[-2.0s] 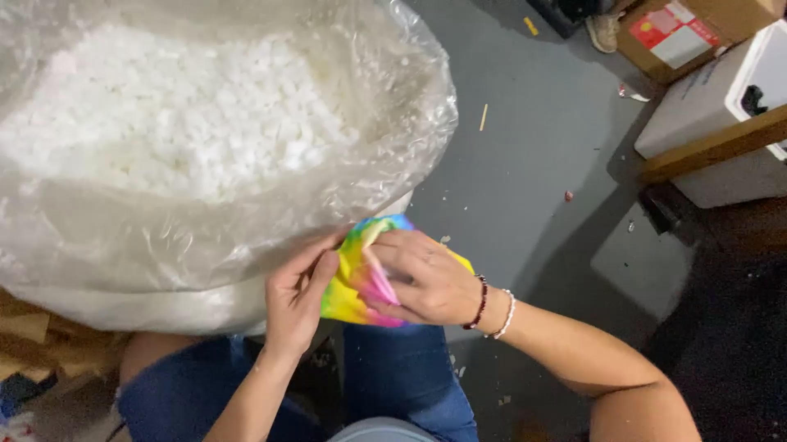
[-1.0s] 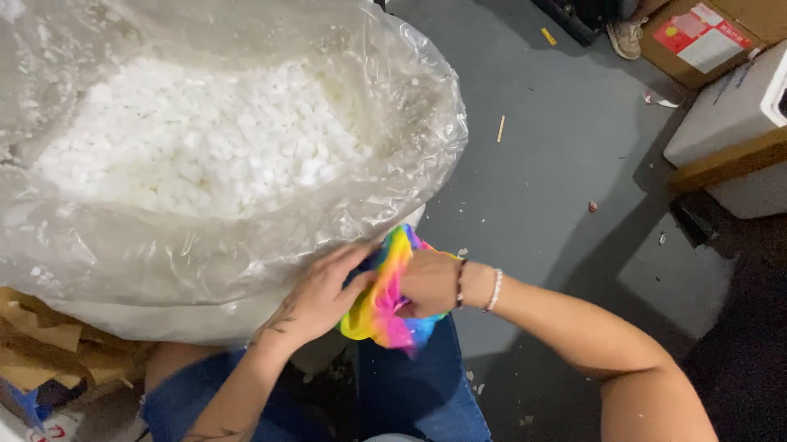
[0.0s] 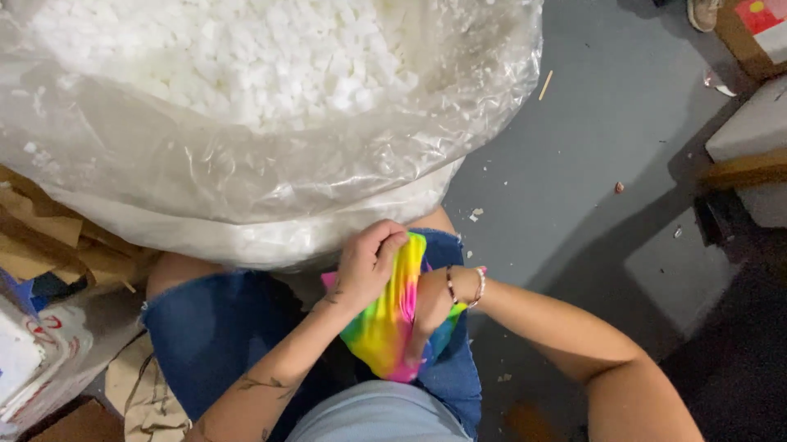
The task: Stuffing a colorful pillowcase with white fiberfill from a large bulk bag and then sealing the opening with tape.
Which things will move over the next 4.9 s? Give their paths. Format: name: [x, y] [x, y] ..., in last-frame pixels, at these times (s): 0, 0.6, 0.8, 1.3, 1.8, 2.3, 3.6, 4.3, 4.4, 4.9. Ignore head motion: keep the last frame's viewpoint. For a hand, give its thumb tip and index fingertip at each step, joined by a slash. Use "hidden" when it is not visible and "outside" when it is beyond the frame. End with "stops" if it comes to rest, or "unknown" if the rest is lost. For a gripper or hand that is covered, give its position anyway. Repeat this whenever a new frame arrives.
rainbow pillowcase: [391, 313] [359, 293] [332, 292] [317, 287] [325, 277] [312, 280] [324, 287] stops
handful of white fiberfill: hidden hidden hidden hidden hidden hidden outside [269, 30] [267, 23] [243, 15]
left hand: [404, 233]/[408, 238] [287, 263]/[303, 268] [250, 274]/[273, 275] [237, 282]/[250, 273] [246, 283]/[262, 276] [209, 268]/[203, 251] outside outside outside outside
right hand: [413, 360]/[413, 359] [339, 267]/[326, 254] [305, 250]/[285, 237] [293, 224]/[274, 211] [282, 72]/[294, 6] [304, 116]/[287, 96] outside [252, 78]/outside [245, 59]/outside [222, 56]/outside

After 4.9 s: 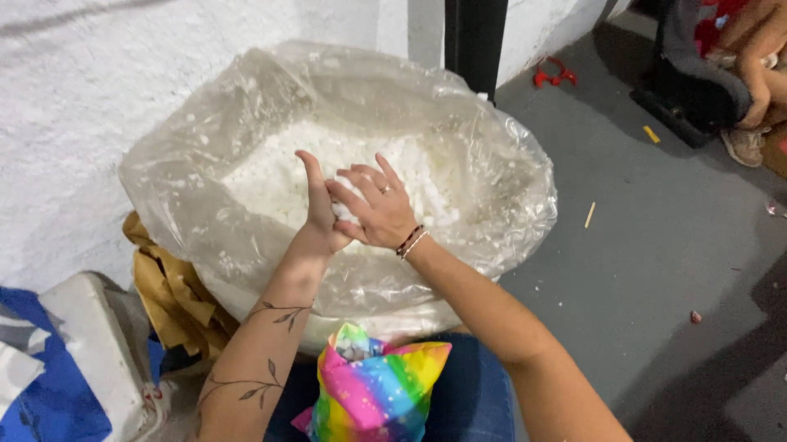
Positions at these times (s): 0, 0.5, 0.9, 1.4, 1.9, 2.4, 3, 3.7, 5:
rainbow pillowcase: [373, 388] [373, 388] [368, 388] [357, 390] [361, 393] [358, 396] [358, 391] [357, 385] [354, 381]
handful of white fiberfill: [347, 200] [386, 179] [358, 306] [333, 341] [328, 356] [332, 347] [334, 338] [343, 344] [337, 346]
left hand: [296, 160]/[365, 176] [377, 233]/[352, 198] [345, 328]/[334, 336] [325, 356]/[310, 359] [318, 353]/[322, 328] [322, 352]/[327, 326] [344, 347]/[332, 325] [337, 342]/[340, 329] [327, 349]/[335, 324]
right hand: [336, 226]/[327, 180] [381, 167]/[372, 176] [350, 294]/[342, 310] [320, 340]/[320, 333] [329, 356]/[333, 340] [331, 356]/[336, 328] [344, 350]/[342, 322] [336, 359]/[339, 328] [344, 353]/[336, 339]

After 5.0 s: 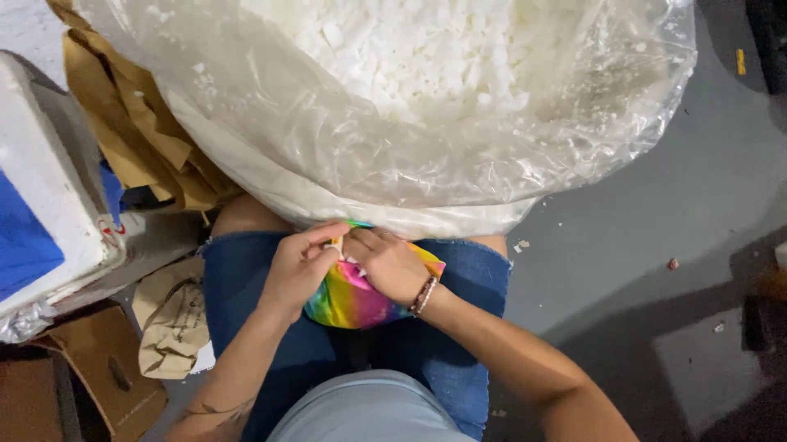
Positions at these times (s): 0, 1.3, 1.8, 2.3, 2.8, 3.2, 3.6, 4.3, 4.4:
rainbow pillowcase: [357, 292] [359, 288] [344, 297] [338, 296] [336, 296] [336, 294] [341, 298] [338, 300] [334, 288]
left hand: [333, 256]/[346, 227] [354, 287]/[353, 256] [367, 280]/[323, 245] [312, 256]/[327, 242] [342, 257]/[348, 240] [349, 244]/[365, 212] [354, 252]/[361, 246] [349, 273]/[346, 255] [332, 265]/[331, 246]
right hand: [351, 261]/[343, 243] [337, 242]/[339, 233] [317, 233]/[320, 234] [337, 244]/[332, 236] [346, 256]/[330, 234] [360, 252]/[363, 237] [360, 252]/[347, 233] [362, 255]/[336, 238] [354, 234]/[334, 212]

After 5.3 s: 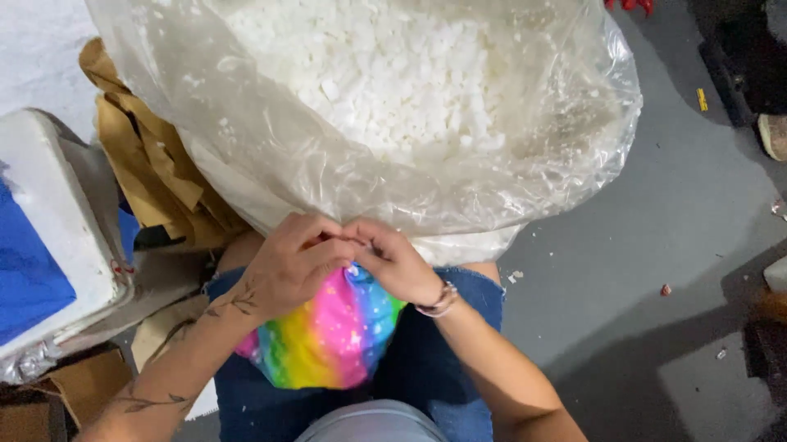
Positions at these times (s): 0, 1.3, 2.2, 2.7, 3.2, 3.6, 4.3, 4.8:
rainbow pillowcase: [326, 322] [371, 322] [382, 308] [382, 373] [378, 385] [387, 347] [407, 288] [418, 309]
left hand: [351, 256]/[354, 257] [374, 291]/[368, 277] [398, 266]/[398, 266] [440, 311]/[436, 316] [420, 299]/[425, 286] [371, 297]/[389, 289] [360, 328]/[376, 228] [396, 333]/[414, 256]
right hand: [351, 251]/[339, 248] [387, 294]/[373, 296] [404, 311]/[406, 315] [421, 347]/[422, 349] [403, 372]/[404, 375] [400, 343]/[399, 345] [380, 301]/[379, 302] [382, 286]/[379, 286]

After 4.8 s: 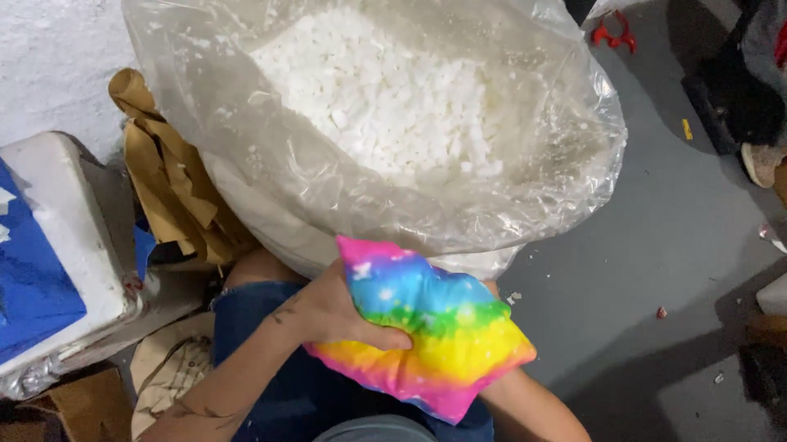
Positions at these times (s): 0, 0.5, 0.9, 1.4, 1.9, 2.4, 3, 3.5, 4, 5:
rainbow pillowcase: [421, 329] [405, 308] [376, 297] [321, 284] [299, 296] [285, 282] [263, 297] [271, 295] stops
left hand: [402, 347]/[417, 278] [352, 315]/[353, 273] [290, 353]/[298, 282] [298, 325]/[283, 248] [281, 325]/[266, 271] [258, 315]/[234, 242] [230, 339]/[175, 245] [228, 335]/[187, 283] [498, 114]/[456, 61] [393, 73]/[398, 92]
right hand: [385, 308]/[383, 308] [383, 301]/[380, 302] [384, 279]/[380, 280] [317, 248]/[313, 251] [278, 252]/[261, 245] [360, 173]/[355, 158] [346, 172]/[347, 98] [345, 165]/[343, 164] [399, 112]/[427, 123] [438, 153]/[447, 140]

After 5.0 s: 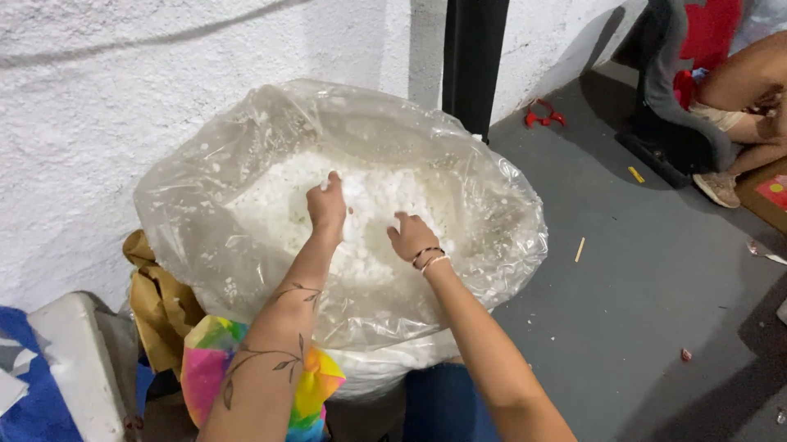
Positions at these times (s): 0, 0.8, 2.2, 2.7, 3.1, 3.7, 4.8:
rainbow pillowcase: [252, 383] [252, 383] [255, 392] [252, 415] [267, 410] [280, 380] [277, 382]
handful of white fiberfill: hidden [351, 212] [313, 244] [208, 358] hidden hidden hidden
left hand: [334, 176]/[343, 189] [346, 185]/[371, 197] [222, 332]/[200, 354] [223, 373]/[203, 355] [222, 381]/[233, 332] [263, 353]/[205, 346] [232, 358]/[199, 335]
right hand: [389, 228]/[396, 215] [339, 238]/[331, 199] [300, 238]/[299, 247] [189, 363]/[186, 339] [240, 358]/[244, 356] [236, 358]/[257, 352] [226, 359]/[239, 336]

